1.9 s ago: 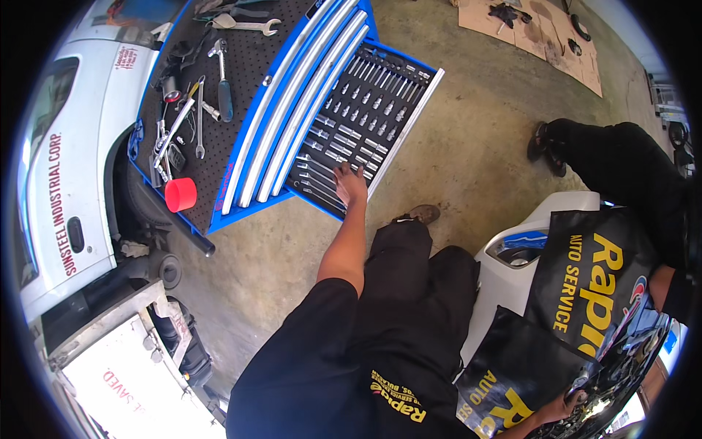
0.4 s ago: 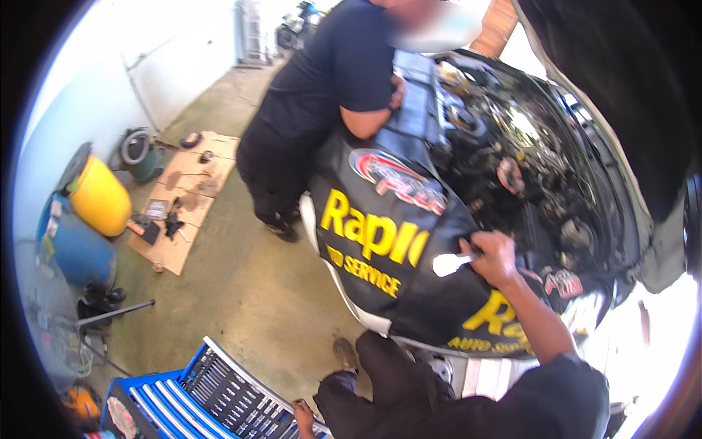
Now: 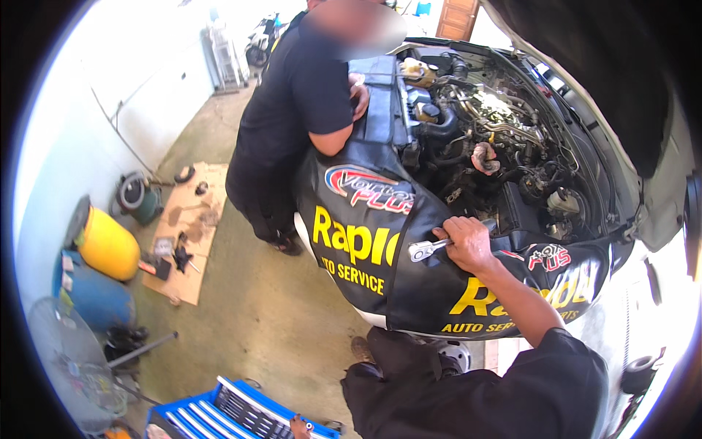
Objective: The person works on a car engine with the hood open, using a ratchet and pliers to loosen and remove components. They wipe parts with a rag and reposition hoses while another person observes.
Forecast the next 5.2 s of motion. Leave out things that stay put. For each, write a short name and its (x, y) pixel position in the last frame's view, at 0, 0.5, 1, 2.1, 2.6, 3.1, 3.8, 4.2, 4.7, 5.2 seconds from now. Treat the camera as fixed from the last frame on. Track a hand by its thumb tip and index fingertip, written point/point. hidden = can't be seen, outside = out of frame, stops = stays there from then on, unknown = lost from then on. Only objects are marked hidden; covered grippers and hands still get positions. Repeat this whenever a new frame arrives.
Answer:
large chrome ratchet with blue-grey grip: (448, 243) (428, 259) (484, 303) (463, 160) stops
chrome deep socket: (308, 426) (357, 323) (487, 277) hidden hidden hidden hidden hidden hidden hidden
blue tool cart drawer with socket set: (263, 415) (299, 422) hidden hidden hidden hidden hidden hidden hidden hidden
left hand: (296, 411)/(300, 409) (345, 316)/(346, 290) (464, 282)/(489, 266) (455, 137)/(470, 152) stops
right hand: (438, 232)/(452, 234) (430, 258)/(443, 255) (492, 296)/(488, 274) (479, 100)/(477, 94) (465, 97)/(474, 97) stops

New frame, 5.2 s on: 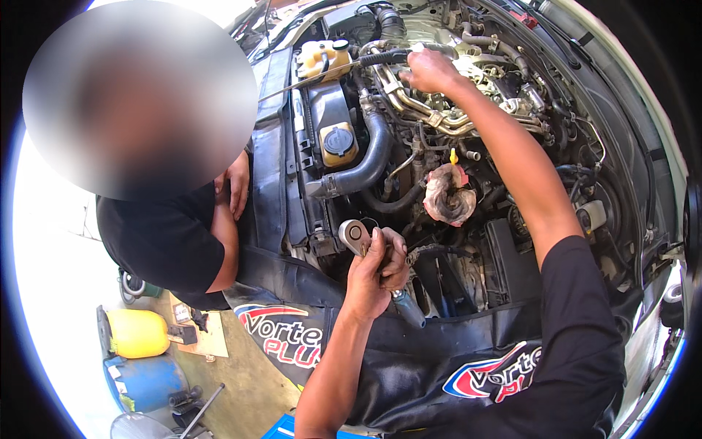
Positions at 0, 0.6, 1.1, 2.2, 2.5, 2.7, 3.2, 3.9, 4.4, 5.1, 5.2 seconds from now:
large chrome ratchet with blue-grey grip: (387, 273) (383, 268) (385, 269) (411, 308) (408, 313) (412, 314) (445, 302) (474, 223) (426, 63) (415, 67) (419, 67)
chrome deep socket: hidden hidden hidden (435, 243) (432, 247) (434, 249) (444, 240) (457, 227) hidden hidden hidden
left hand: (371, 229)/(401, 249) (334, 227)/(382, 234) (348, 228)/(388, 248) (385, 245)/(400, 286) (388, 247)/(401, 290) (392, 247)/(407, 290) (427, 255)/(462, 248) (446, 230)/(446, 206) (422, 79)/(411, 71) (418, 79)/(408, 73) (415, 80)/(404, 74)
right hand: (399, 77)/(417, 68) (403, 80)/(417, 69) (402, 76)/(417, 67) (437, 252)/(442, 230) (430, 261)/(435, 240) (430, 261)/(433, 242) (435, 301)/(441, 226) (476, 238)/(469, 213) (410, 68)/(421, 66) (417, 69)/(413, 56) (413, 75)/(417, 62)

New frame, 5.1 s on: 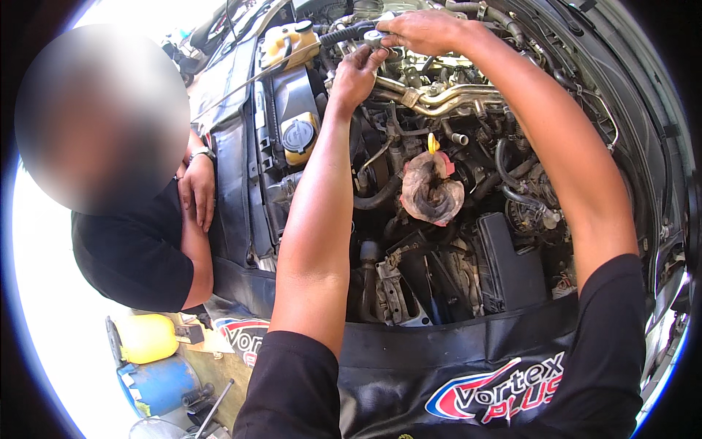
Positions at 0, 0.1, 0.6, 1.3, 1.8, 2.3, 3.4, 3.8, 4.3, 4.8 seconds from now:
large chrome ratchet with blue-grey grip: (391, 38) (395, 37) (388, 38) (388, 34) hidden hidden hidden hidden hidden (473, 422)
left hand: (395, 51)/(384, 46) (390, 53)/(379, 48) (387, 55)/(371, 46) (394, 52)/(388, 49) (339, 121)/(342, 118) (368, 270)/(367, 264) (378, 277)/(377, 270) (379, 279)/(378, 271) (381, 280)/(379, 272) outside/(449, 401)
right hand: (393, 40)/(388, 26) (387, 47)/(393, 32) (394, 44)/(396, 34) (402, 46)/(392, 23) (384, 47)/(379, 27) (374, 43)/(396, 36) (376, 41)/(387, 35) (376, 33)/(392, 28) (381, 21)/(392, 11) outside

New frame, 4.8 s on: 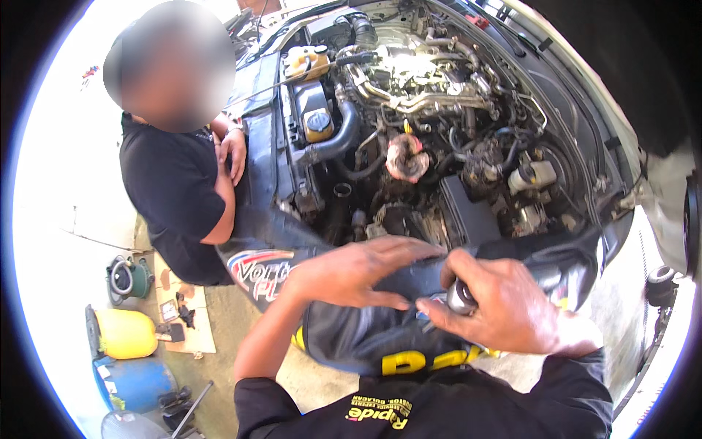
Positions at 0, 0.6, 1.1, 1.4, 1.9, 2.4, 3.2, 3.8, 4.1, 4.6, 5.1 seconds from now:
large chrome ratchet with blue-grey grip: (457, 301) outside outside outside outside hidden hidden hidden hidden hidden hidden
dark-handled pliers: hidden hidden hidden hidden hidden hidden (581, 168) (567, 145) (462, 124) (445, 128) (442, 129)
left hand: (404, 308)/(430, 249) outside/(324, 438) outside outside outside outside (253, 405)/(247, 397) (308, 292)/(309, 282) (407, 192)/(406, 184) (407, 220)/(404, 212) (403, 224)/(401, 214)
right hand: (426, 309)/(453, 280) (375, 356)/(375, 340) (398, 278)/(406, 264) (391, 285)/(400, 271) (419, 252)/(419, 234) (401, 300)/(410, 292) (584, 181)/(591, 163) (577, 135)/(567, 133) (465, 114)/(456, 118) (448, 117)/(441, 120) (445, 123)/(441, 121)

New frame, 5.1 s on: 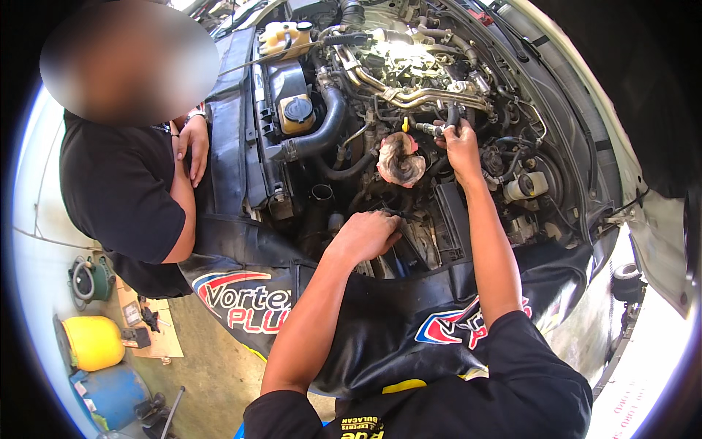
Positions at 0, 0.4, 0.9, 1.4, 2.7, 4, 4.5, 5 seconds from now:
dark-handled pliers: (442, 131) (444, 132) (445, 130) (445, 132) (441, 115) (440, 121) (441, 107) (442, 96)
left hand: (397, 237)/(393, 225) (397, 238)/(392, 227) (397, 240)/(391, 229) (396, 240)/(391, 230) (396, 242)/(388, 234) (399, 245)/(392, 237) (401, 247)/(397, 239) (395, 245)/(391, 239)
right hand: (447, 124)/(442, 121) (444, 126)/(444, 119) (446, 124)/(445, 112) (447, 126)/(451, 110) (438, 131)/(447, 115) (454, 133)/(446, 125) (433, 127)/(437, 120) (433, 126)/(444, 114)

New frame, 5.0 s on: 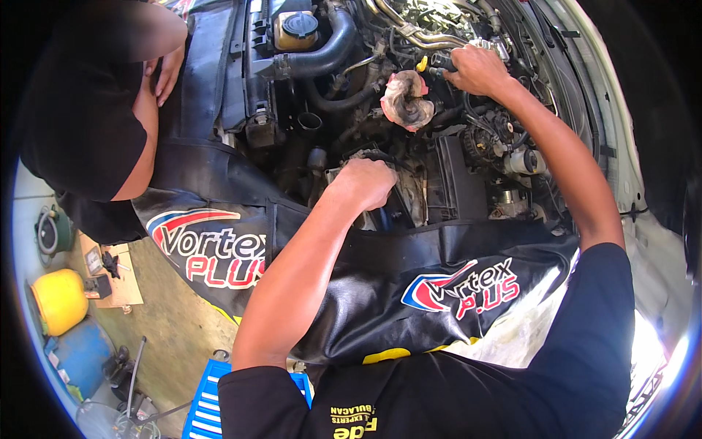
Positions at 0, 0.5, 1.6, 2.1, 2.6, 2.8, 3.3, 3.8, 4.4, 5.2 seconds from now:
left hand: (384, 191)/(380, 184) (395, 193)/(389, 187) (441, 70)/(447, 72) (432, 67)/(440, 65) (438, 77)/(449, 73) (440, 76)/(447, 71) (443, 76)/(451, 71) (440, 76)/(449, 73) (438, 76)/(445, 72) (434, 88)/(439, 81)
right hand: (448, 74)/(462, 65) (447, 60)/(458, 52) (457, 67)/(469, 65) (448, 58)/(462, 64) (455, 57)/(465, 62) (455, 61)/(464, 64) (453, 70)/(461, 71) (456, 72)/(469, 72) (451, 69)/(467, 68) (448, 67)/(461, 62)

